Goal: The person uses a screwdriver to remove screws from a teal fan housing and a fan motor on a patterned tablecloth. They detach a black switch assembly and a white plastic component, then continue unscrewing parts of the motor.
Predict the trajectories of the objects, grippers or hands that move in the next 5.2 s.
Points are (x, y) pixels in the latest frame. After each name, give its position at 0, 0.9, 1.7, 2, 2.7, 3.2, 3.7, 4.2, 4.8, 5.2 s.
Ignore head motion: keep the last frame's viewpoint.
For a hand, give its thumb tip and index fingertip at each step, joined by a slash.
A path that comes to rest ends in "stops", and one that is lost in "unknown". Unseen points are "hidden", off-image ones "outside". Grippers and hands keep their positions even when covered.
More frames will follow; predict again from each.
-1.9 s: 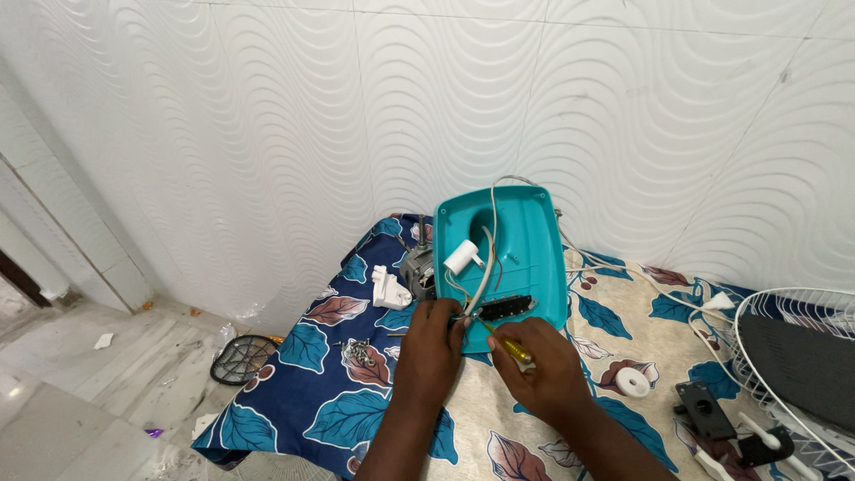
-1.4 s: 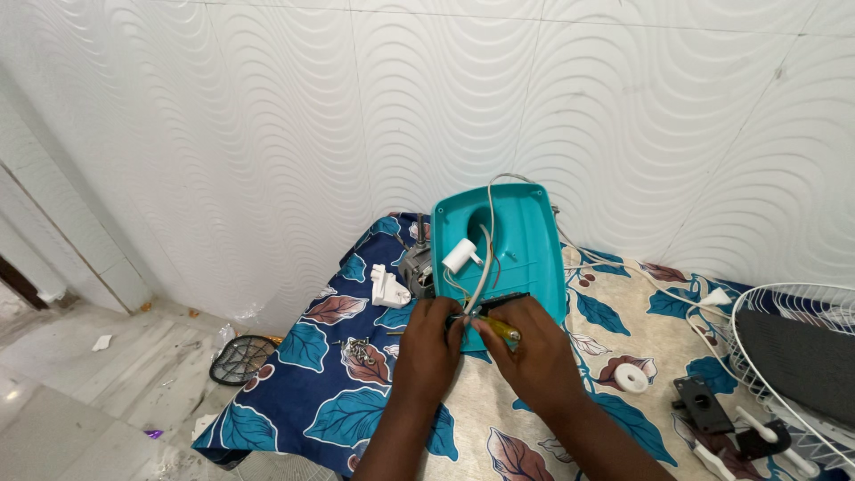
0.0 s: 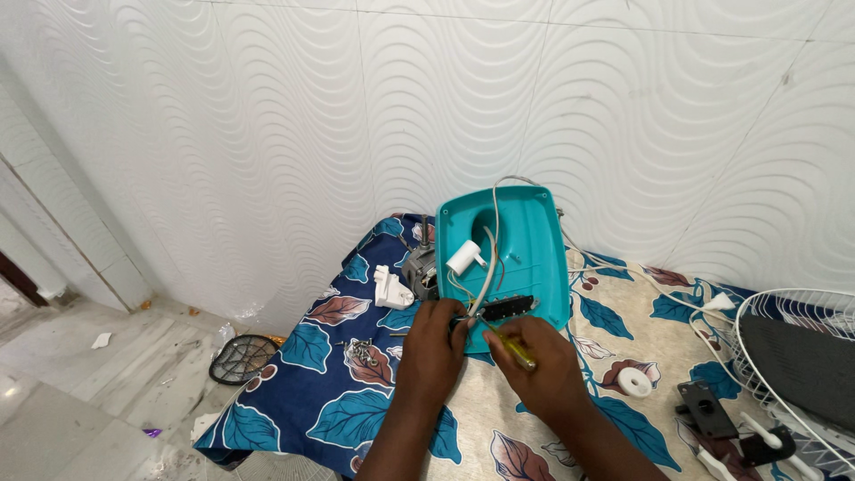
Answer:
left hand: (469, 320)/(462, 310) (468, 320)/(461, 311) (469, 322)/(462, 311) (468, 322)/(461, 312) (471, 320)/(458, 304) (473, 338)/(477, 313) (467, 326)/(470, 314) (467, 328)/(470, 314) (470, 327)/(472, 315) (474, 324)/(469, 309)
right hand: (488, 342)/(500, 331) (492, 351)/(492, 333) (491, 336)/(509, 327) (491, 354)/(497, 339) (491, 346)/(502, 334) (492, 349)/(503, 335) (491, 361)/(490, 340) (490, 355)/(496, 339) (493, 352)/(494, 332) (495, 341)/(501, 327)

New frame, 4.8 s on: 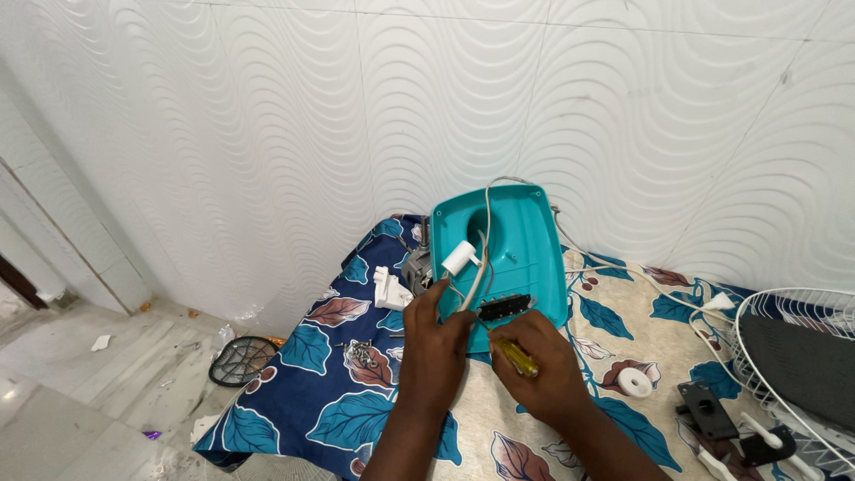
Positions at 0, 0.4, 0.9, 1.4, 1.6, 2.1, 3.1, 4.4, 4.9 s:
yellow-handled screwdriver: (512, 353) (519, 346) (517, 352) (519, 352) (519, 355) (529, 350) stops
left hand: (471, 328)/(473, 316) (475, 326)/(470, 310) (473, 325)/(469, 310) (477, 323)/(477, 310) (478, 324)/(478, 310) (477, 323)/(473, 312) (480, 321)/(478, 310) (480, 324)/(481, 312) (486, 317)/(469, 309)
right hand: (494, 353)/(496, 334) (496, 342)/(502, 328) (497, 354)/(500, 337) (498, 350)/(505, 338) (497, 357)/(499, 338) (505, 341)/(513, 332) stops

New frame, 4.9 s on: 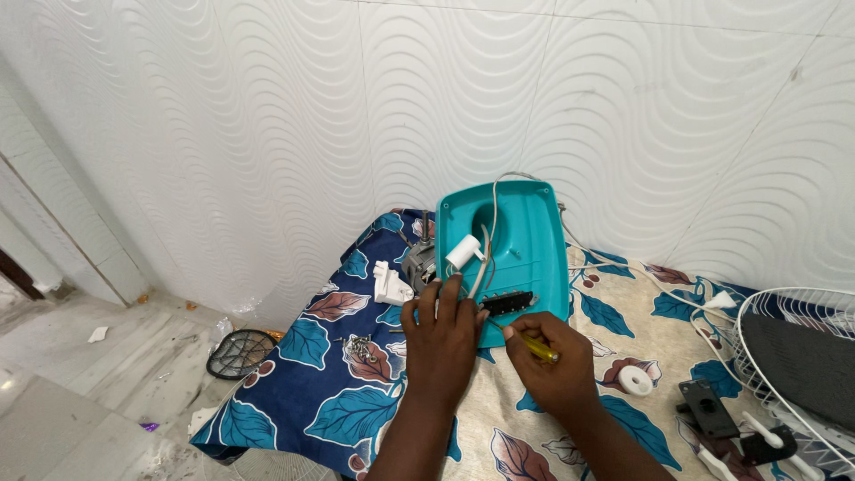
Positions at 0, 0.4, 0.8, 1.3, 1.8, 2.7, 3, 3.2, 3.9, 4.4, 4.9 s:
left hand: (485, 314)/(469, 306) (483, 312)/(470, 303) (474, 319)/(479, 309) (480, 321)/(474, 310) (480, 315)/(466, 309) (480, 319)/(466, 311) (479, 318)/(465, 310) (475, 322)/(463, 311) (361, 346)/(353, 338) (361, 352)/(356, 348) (364, 346)/(359, 339)

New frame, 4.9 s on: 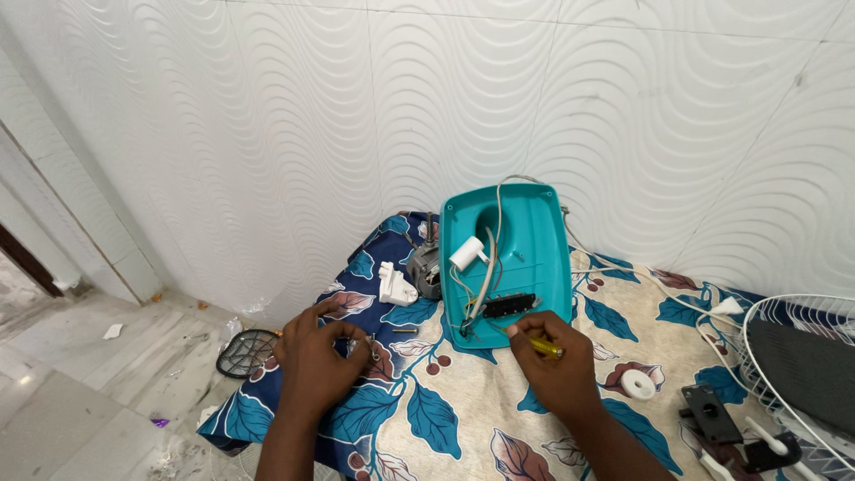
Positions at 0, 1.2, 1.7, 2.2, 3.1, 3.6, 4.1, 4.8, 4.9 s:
yellow-handled screwdriver: (537, 345) (555, 339) (556, 338) (564, 338) (658, 371) (702, 371) (692, 371) stops
black switch assembly with white buttons: (509, 305) (509, 305) (509, 310) (512, 310) (598, 326) (658, 328) (669, 346) (665, 354) (668, 354)
left hand: (366, 348)/(361, 340) (476, 327)/(470, 310) (478, 324)/(472, 314) (480, 326)/(476, 317) (551, 331)/(557, 319) (615, 339)/(614, 338) (635, 369)/(630, 360) stops
right hand: (510, 333)/(516, 333) (555, 310)/(542, 299) (549, 310)/(538, 301) (553, 309)/(544, 303) (629, 335)/(628, 327) (676, 347)/(689, 336) (672, 363)/(716, 354) (671, 361)/(709, 350) (670, 362)/(711, 348)

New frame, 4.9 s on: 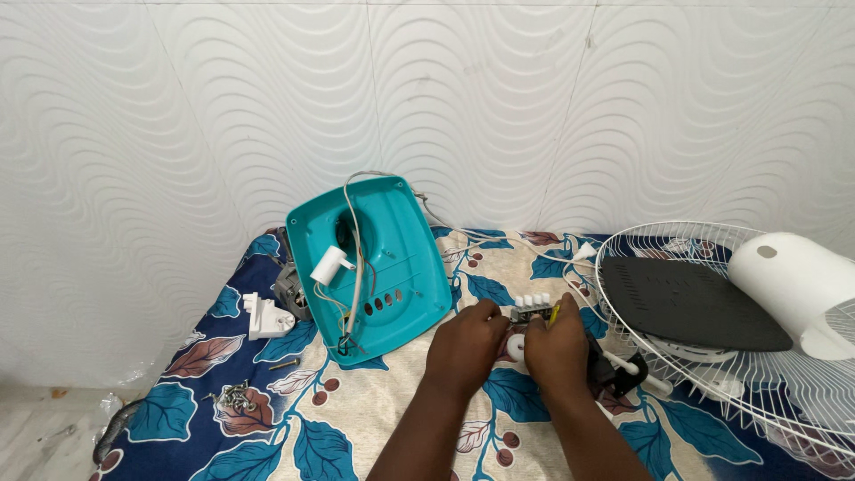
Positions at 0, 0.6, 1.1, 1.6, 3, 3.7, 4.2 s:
yellow-handled screwdriver: (553, 315) (502, 326) (512, 337) (628, 388) (590, 382) (458, 332) (452, 332)
dark motor gearbox cover: (597, 366) (597, 366) (597, 366) (597, 366) (575, 355) (565, 357) (565, 357)
left hand: (505, 335)/(502, 328) (497, 334)/(496, 323) (500, 335)/(501, 329) (518, 342)/(514, 328) (512, 338)/(507, 317) (429, 289)/(427, 298) (423, 282)/(419, 286)
right hand: (538, 315)/(568, 293) (492, 322)/(503, 290) (493, 339)/(501, 343) (589, 388)/(616, 405) (560, 384)/(584, 370) (444, 337)/(450, 347) (437, 333)/(448, 353)

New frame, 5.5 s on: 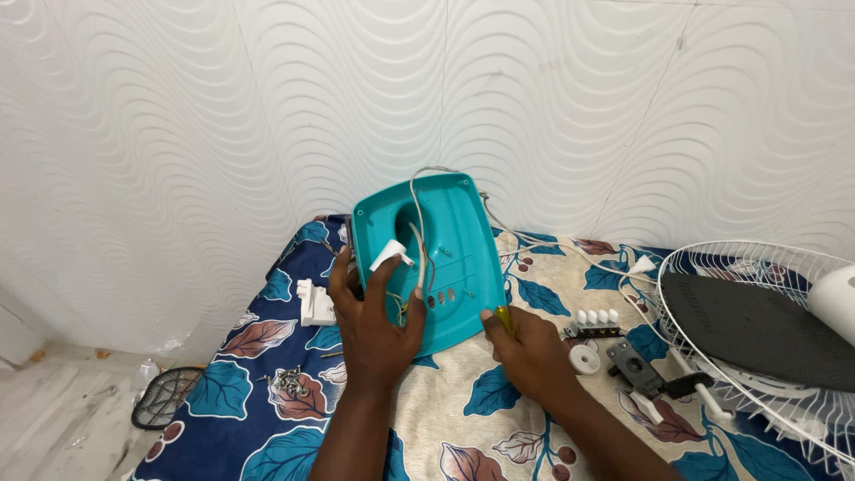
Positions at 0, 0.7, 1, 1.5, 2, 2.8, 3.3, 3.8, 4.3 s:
yellow-handled screwdriver: (505, 321) (472, 267) (467, 276) (456, 275) (447, 271) (452, 270) (462, 268) stops
left hand: (418, 294)/(397, 258) (416, 292)/(382, 253) (415, 291)/(383, 253) (407, 289)/(383, 255) (410, 288)/(385, 253) (415, 292)/(384, 253) (430, 305)/(392, 253) (429, 305)/(390, 253) (427, 298)/(398, 252)
right hand: (484, 312)/(492, 342) (461, 263)/(461, 262) (450, 278)/(455, 269) (439, 280)/(451, 267) (428, 279)/(437, 262) (437, 278)/(454, 258) stops

